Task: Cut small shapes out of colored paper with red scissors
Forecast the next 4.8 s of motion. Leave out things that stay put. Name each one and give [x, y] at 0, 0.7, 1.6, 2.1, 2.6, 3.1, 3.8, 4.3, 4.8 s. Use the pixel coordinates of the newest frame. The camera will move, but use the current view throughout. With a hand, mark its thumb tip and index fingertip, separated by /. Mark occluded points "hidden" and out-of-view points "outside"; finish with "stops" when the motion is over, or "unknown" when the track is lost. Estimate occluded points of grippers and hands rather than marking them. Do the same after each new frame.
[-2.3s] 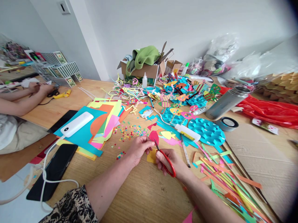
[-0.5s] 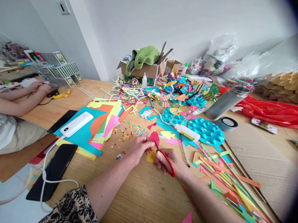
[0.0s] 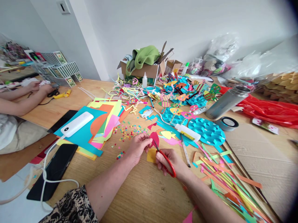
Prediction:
left hand: [154, 139]/[151, 140] [153, 141]/[149, 141] [155, 140]/[152, 141] [157, 143]/[155, 143] stops
right hand: [152, 155]/[158, 165] [157, 152]/[157, 164] stops

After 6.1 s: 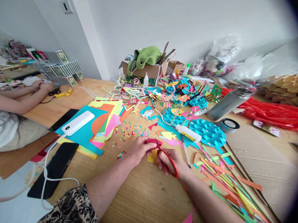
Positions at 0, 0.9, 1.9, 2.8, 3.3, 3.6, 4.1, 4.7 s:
left hand: [158, 144]/[158, 145] [157, 144]/[159, 146] [157, 144]/[156, 146] [157, 141]/[153, 140] [157, 141]/[154, 142] [156, 140]/[154, 141] [158, 143]/[155, 144] [159, 143]/[155, 144]

